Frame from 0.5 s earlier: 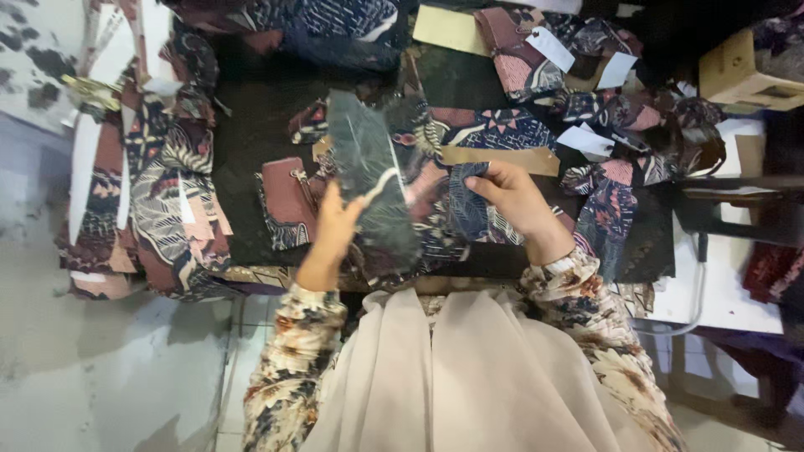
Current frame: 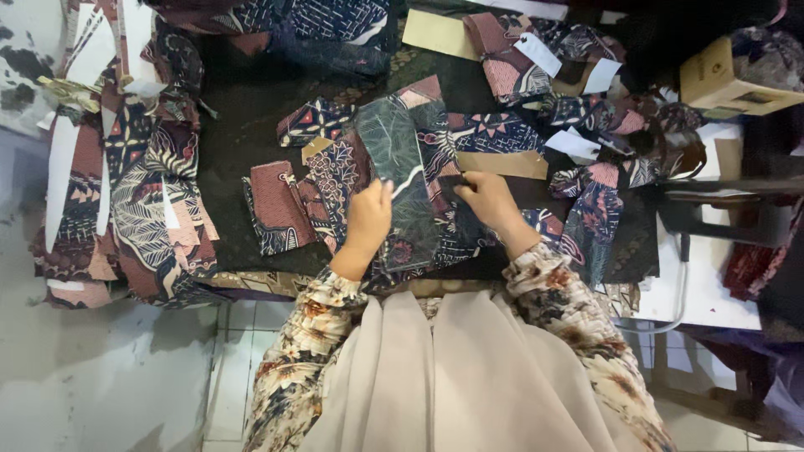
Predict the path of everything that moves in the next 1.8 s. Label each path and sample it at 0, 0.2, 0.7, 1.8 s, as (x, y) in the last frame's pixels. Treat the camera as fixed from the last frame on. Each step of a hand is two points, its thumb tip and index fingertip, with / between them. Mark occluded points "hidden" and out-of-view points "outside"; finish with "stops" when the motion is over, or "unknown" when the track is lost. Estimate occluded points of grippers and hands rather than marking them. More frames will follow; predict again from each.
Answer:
dark green leaf-patterned fabric piece with white stripe: (398, 183) (350, 186) (217, 264) (364, 219)
small navy patterned fabric piece: (471, 218) (473, 219) (431, 213) hidden
left hand: (388, 183)/(385, 191) (328, 192)/(336, 198) (215, 276)/(198, 234) (355, 228)/(347, 193)
right hand: (460, 187)/(462, 181) (466, 183)/(468, 176) (423, 178)/(417, 177) (452, 257)/(447, 223)

